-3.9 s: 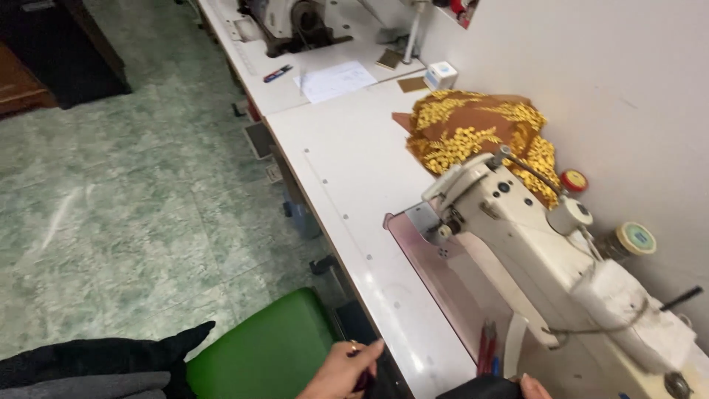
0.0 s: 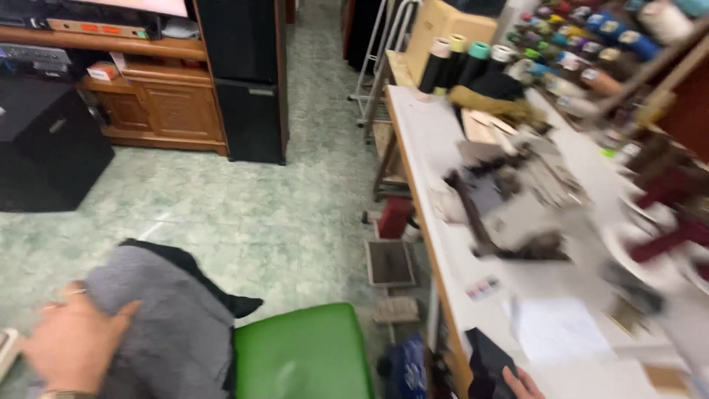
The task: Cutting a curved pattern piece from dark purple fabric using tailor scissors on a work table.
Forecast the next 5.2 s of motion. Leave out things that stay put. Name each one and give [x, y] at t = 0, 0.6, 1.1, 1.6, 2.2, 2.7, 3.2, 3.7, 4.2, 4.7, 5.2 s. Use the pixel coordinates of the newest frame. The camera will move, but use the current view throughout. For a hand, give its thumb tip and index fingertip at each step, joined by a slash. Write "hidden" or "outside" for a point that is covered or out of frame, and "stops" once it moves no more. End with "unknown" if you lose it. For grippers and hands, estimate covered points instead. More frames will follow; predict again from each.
dark purple and black fabric pieces: [489, 368] [447, 245] [443, 215] [441, 169] [449, 188] [456, 199] [451, 199] [424, 213] [388, 362] outside outside
green-seated chair draped with jackets: [290, 355] [296, 266] [323, 219] [330, 223] [322, 243] [327, 235] stops
left hand: [139, 303]/[78, 298] [207, 203]/[172, 176] [250, 143]/[223, 128] [255, 160]/[229, 129] [232, 163]/[224, 147] unknown
right hand: [505, 370]/[511, 369] [458, 225]/[465, 236] [452, 199]/[459, 205] [447, 151]/[449, 158] [462, 171]/[463, 177] [471, 183]/[472, 190] [467, 188]/[470, 193] [432, 210]/[436, 213] [419, 381]/[409, 378] outside outside

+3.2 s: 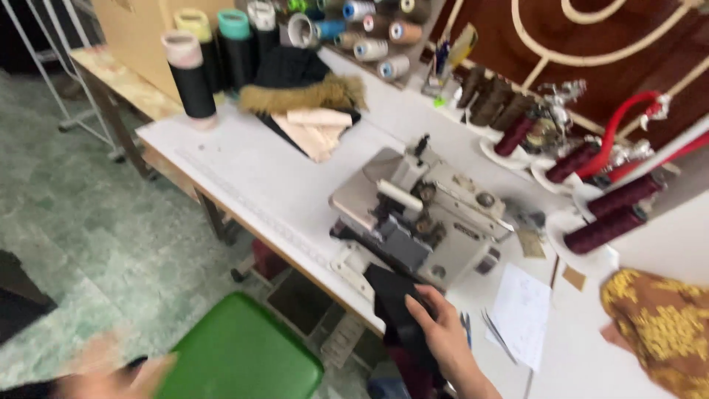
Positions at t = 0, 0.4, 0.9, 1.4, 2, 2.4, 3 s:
dark purple and black fabric pieces: [401, 327] [401, 393] outside outside outside outside outside
right hand: [409, 301]/[407, 294] [414, 390]/[412, 375] outside outside outside [463, 396]/[461, 392] outside/[476, 397]

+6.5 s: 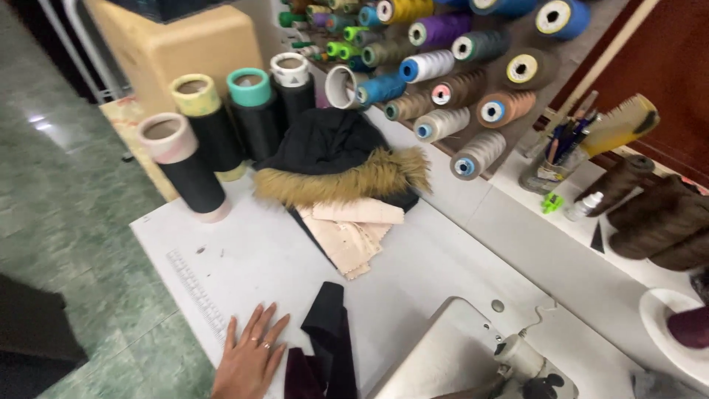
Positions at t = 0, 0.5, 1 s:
left hand: [285, 347]/[288, 316] [280, 345]/[286, 321] [288, 375]/[298, 344]

